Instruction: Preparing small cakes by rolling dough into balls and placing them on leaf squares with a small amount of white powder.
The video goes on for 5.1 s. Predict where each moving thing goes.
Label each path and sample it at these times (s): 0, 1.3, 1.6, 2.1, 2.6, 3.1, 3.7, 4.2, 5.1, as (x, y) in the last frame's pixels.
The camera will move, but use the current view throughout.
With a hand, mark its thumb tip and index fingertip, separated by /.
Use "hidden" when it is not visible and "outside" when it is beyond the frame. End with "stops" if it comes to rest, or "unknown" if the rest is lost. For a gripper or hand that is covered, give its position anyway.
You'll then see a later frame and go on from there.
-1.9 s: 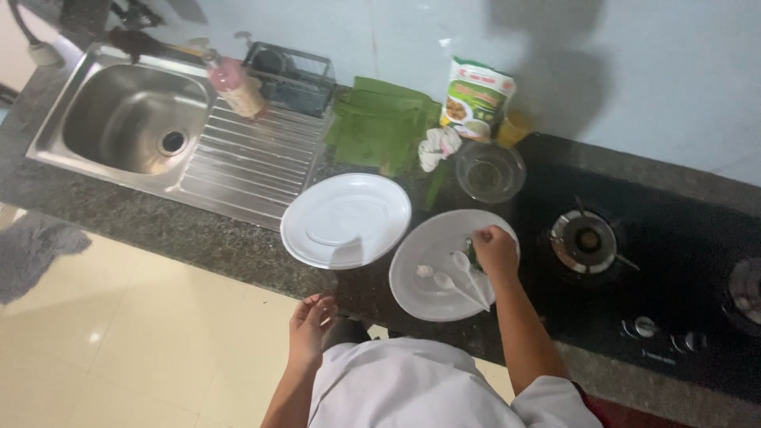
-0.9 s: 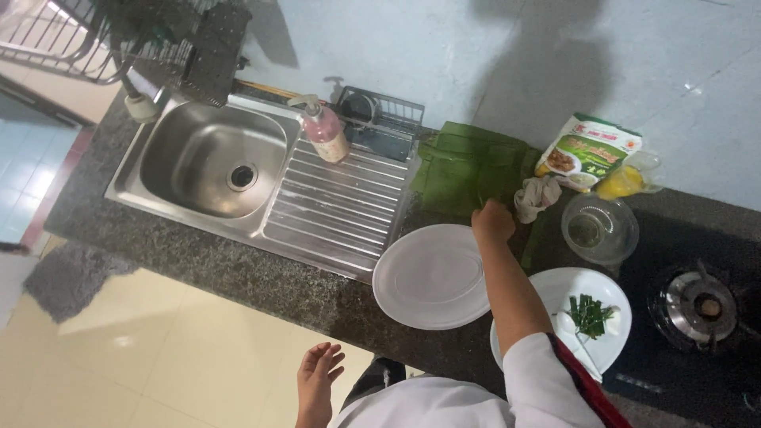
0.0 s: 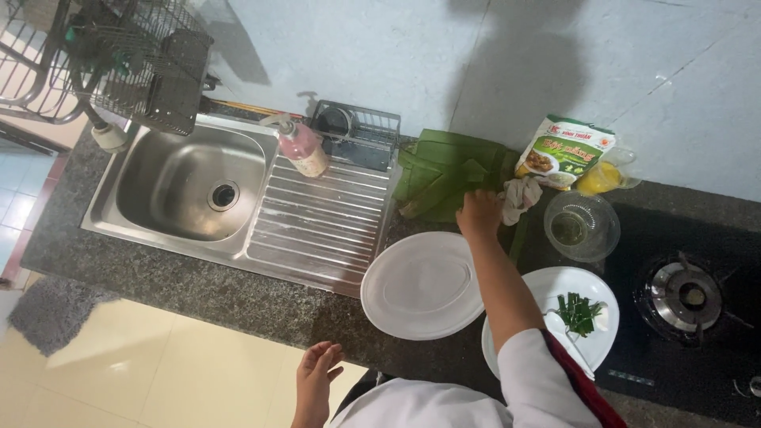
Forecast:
long banana leaf strip with a brown end: (442, 191) (509, 148) (505, 189) (395, 247) (399, 302) (458, 347) (470, 352) stops
left hand: (330, 348)/(330, 345) (339, 317)/(337, 315) (344, 313)/(345, 313) (351, 290)/(354, 255) (395, 283)/(397, 291) (462, 334)/(464, 330) (467, 356)/(464, 345) (470, 362)/(465, 347) (472, 362)/(470, 347)
right hand: (462, 208)/(469, 204) (525, 181)/(524, 157) (518, 202)/(530, 195) (413, 258)/(415, 235) (428, 316)/(420, 308) (471, 337)/(473, 324) (481, 340)/(482, 325) (486, 336)/(489, 326) (481, 356)/(478, 338)

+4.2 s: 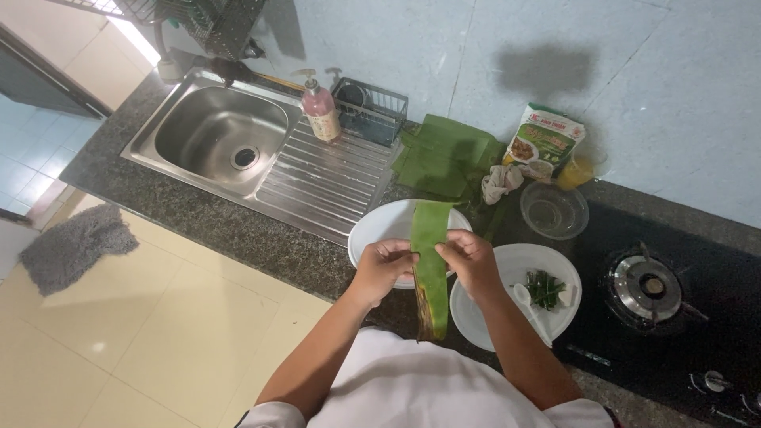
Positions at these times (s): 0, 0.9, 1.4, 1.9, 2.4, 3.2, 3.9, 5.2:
long banana leaf strip with a brown end: (430, 267) (429, 264) (433, 289) (427, 280) (427, 283) (419, 283) (428, 282) (423, 271)
left hand: (421, 256)/(420, 249) (423, 254)/(424, 247) (416, 257)/(421, 250) (420, 251)/(424, 250) (421, 258)/(426, 257) (413, 253)/(422, 258) (410, 275)/(427, 246) (416, 263)/(416, 258)
right hand: (440, 245)/(444, 241) (432, 253)/(432, 243) (445, 257)/(429, 252) (445, 254)/(430, 242) (432, 260)/(432, 257) (428, 265)/(434, 263) (434, 259)/(445, 263) (431, 267)/(427, 259)

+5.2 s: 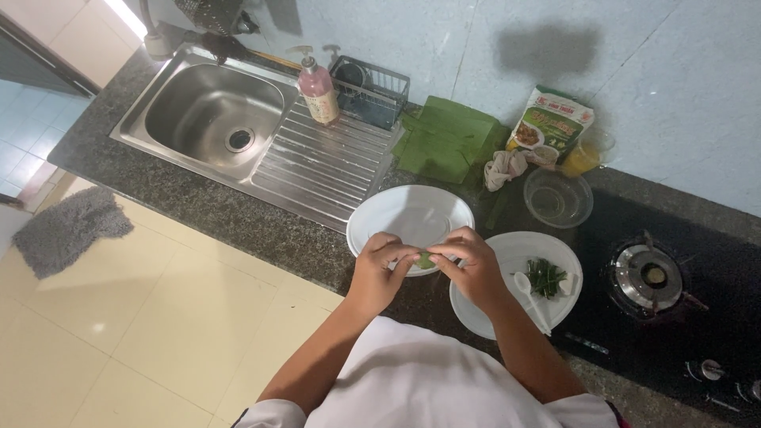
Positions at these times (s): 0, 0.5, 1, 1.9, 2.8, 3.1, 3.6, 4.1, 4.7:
long banana leaf strip with a brown end: (424, 260) (420, 262) (426, 273) (425, 278) (430, 273) (433, 286) (429, 288) stops
left hand: (417, 252)/(418, 248) (422, 259)/(424, 258) (416, 258)/(414, 261) (419, 259)/(431, 251) (393, 260)/(380, 209) (418, 278)/(433, 271) (421, 270)/(423, 278) (415, 270)/(420, 272) (419, 275)/(422, 278)
right hand: (433, 257)/(429, 248) (433, 259)/(432, 256) (429, 263)/(432, 251) (438, 271)/(439, 271) (438, 268)/(433, 265) (436, 276)/(430, 274) (427, 276)/(429, 276) (432, 272)/(431, 268) (431, 280)/(433, 279)

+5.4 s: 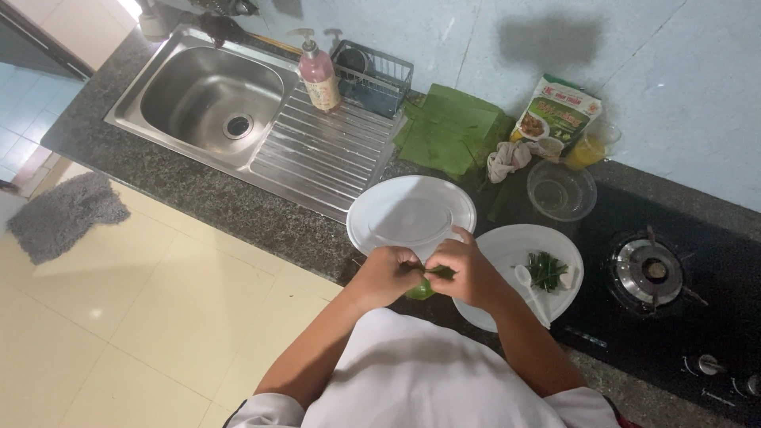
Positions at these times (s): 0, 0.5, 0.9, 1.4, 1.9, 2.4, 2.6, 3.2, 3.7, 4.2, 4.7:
long banana leaf strip with a brown end: (423, 285) (422, 284) (427, 284) (425, 281) (431, 281) (433, 276) (434, 281) stops
left hand: (419, 273)/(419, 272) (412, 275)/(414, 277) (419, 276)/(418, 279) (411, 275)/(413, 276) (418, 280)/(411, 281) (416, 284)/(397, 289) (414, 287)/(394, 292) (415, 289)/(393, 291) (424, 293)/(405, 298) (419, 289)/(417, 290) (418, 292)/(413, 291)
right hand: (431, 276)/(431, 273) (430, 276)/(431, 269) (428, 283)/(435, 277) (428, 274)/(430, 268) (427, 285)/(435, 283) (426, 283)/(433, 277) (427, 292)/(437, 285) (428, 286)/(431, 280) (429, 294)/(440, 290) (427, 285)/(434, 281) (422, 295)/(436, 290)

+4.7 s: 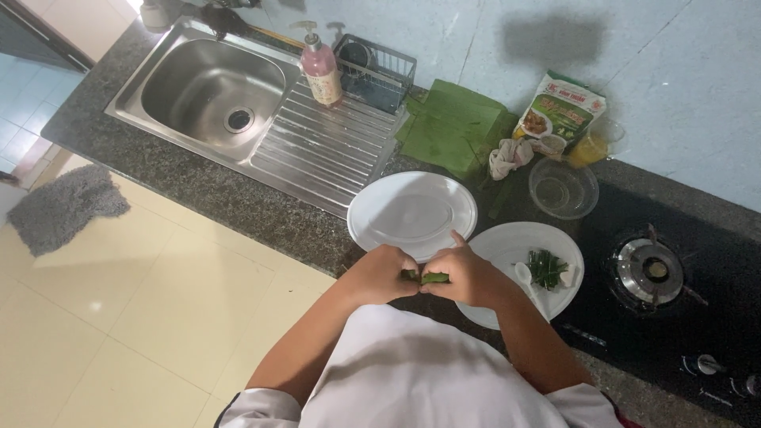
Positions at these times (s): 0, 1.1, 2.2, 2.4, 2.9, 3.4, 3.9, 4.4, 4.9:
long banana leaf strip with a brown end: (435, 278) (433, 281) (432, 273) (431, 271) (477, 207) (487, 150) stops
small green banana leaf square: hidden (397, 293) (396, 295) (395, 296) (393, 258) (381, 237) (417, 216) (408, 227) (383, 239)
left hand: (419, 287)/(414, 286) (415, 277)/(415, 281) (418, 275)/(420, 273) (415, 264)/(417, 264) (379, 234)/(383, 233) (356, 224)/(358, 215) (389, 206)/(393, 196) (391, 244)/(408, 232) (400, 246)/(403, 245)
right hand: (423, 290)/(437, 285) (425, 278)/(425, 276) (427, 272)/(421, 269) (426, 267)/(424, 265) (488, 208)/(489, 188) (503, 128)/(515, 127) (437, 226)/(432, 223) (433, 239)/(427, 235) (412, 256)/(411, 257)

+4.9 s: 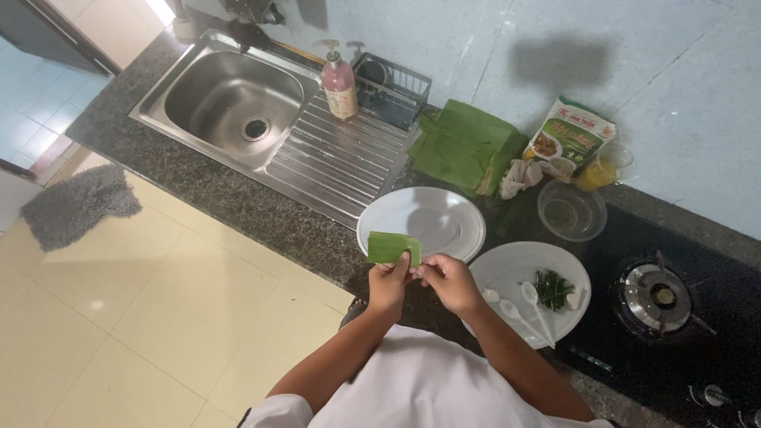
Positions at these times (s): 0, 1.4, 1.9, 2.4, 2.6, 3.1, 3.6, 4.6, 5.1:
small green banana leaf square: (394, 248) (378, 272) (373, 253) (412, 228) (432, 235) (430, 258) (425, 262) (424, 253) (431, 261)
left hand: (409, 256)/(413, 255) (388, 278)/(385, 275) (371, 267)/(369, 261) (409, 242)/(405, 237) (430, 247)/(425, 240) (428, 256)/(428, 252) (422, 262)/(421, 253) (413, 256)/(411, 250) (415, 260)/(416, 258)
right hand: (422, 267)/(420, 267) (503, 196)/(504, 201) (518, 152)/(522, 158) (467, 192)/(462, 184) (447, 236)/(446, 229) (439, 259)/(441, 257) (434, 262)/(435, 259) (441, 257)/(444, 257) (443, 257)/(445, 259)

